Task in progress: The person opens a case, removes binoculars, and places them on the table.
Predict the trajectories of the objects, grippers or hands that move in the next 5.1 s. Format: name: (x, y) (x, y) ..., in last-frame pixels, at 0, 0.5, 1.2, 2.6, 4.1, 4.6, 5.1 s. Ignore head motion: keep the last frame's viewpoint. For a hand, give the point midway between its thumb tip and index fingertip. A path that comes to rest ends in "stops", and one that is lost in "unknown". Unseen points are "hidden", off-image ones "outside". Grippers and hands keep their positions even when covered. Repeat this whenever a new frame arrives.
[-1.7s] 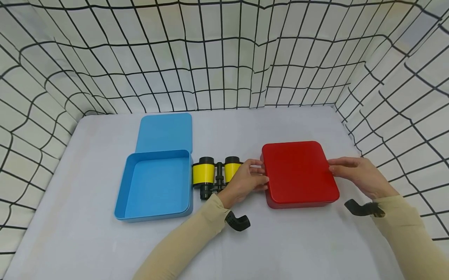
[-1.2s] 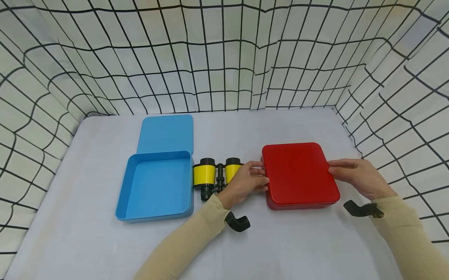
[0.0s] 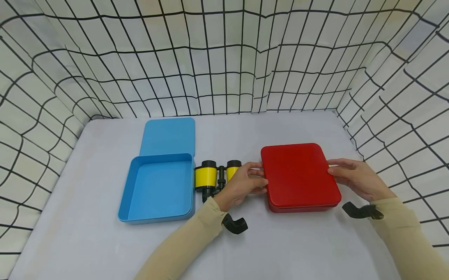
red case lid: (300, 174) (298, 172) (296, 167) (294, 154) (289, 139) (288, 134) (285, 130)
left hand: (257, 173) (256, 170) (255, 164) (254, 153) (250, 138) (249, 132) (248, 129)
right hand: (318, 165) (315, 163) (313, 157) (312, 146) (306, 130) (303, 126) (301, 121)

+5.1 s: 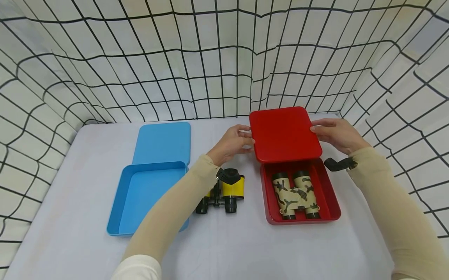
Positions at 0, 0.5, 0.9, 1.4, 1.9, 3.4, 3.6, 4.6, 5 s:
red case lid: (285, 135) (284, 131) (282, 130) (282, 130) (280, 131) (277, 137) stops
left hand: (245, 134) (246, 130) (245, 129) (245, 129) (246, 127) (240, 124) (241, 125) (256, 140) (258, 154)
right hand: (301, 126) (300, 123) (299, 123) (297, 122) (294, 123) (289, 128) (289, 129) (295, 128) (294, 129)

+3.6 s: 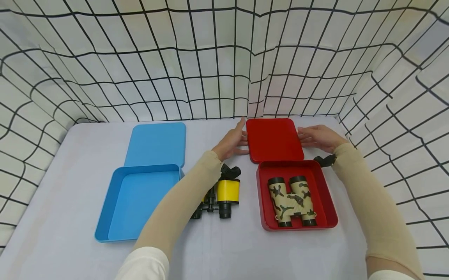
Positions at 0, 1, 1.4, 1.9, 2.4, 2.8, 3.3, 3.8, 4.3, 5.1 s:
left hand: (238, 127) (253, 144) (255, 158) (255, 177) (256, 186) (252, 189) (250, 190) (248, 191) stops
right hand: (287, 131) (293, 131) (292, 133) (290, 145) (287, 164) (284, 176) (283, 185) (281, 194) (274, 203) (275, 207)

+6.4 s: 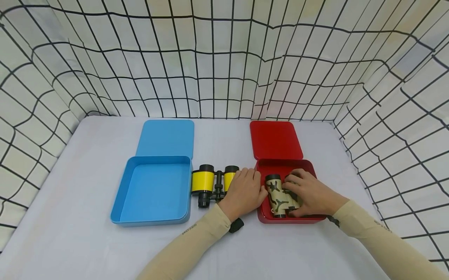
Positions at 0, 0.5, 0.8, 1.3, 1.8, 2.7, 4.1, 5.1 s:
camouflage binoculars: (288, 196) (289, 196) (291, 196) (294, 194) (298, 193) (302, 187) (315, 177) (328, 171)
right hand: (276, 200) (279, 199) (280, 199) (282, 198) (285, 194) (289, 189) (301, 179) (314, 175)

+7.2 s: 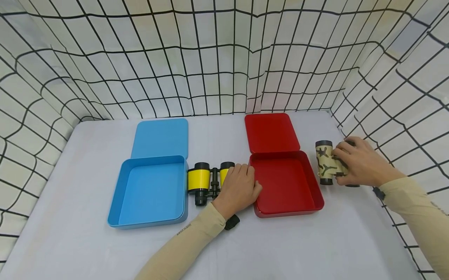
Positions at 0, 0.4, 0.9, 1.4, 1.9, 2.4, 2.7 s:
camouflage binoculars: (337, 163) (335, 168) (333, 171) (332, 173) (331, 176) stops
right hand: (324, 166) (322, 170) (320, 173) (318, 175) (317, 178) stops

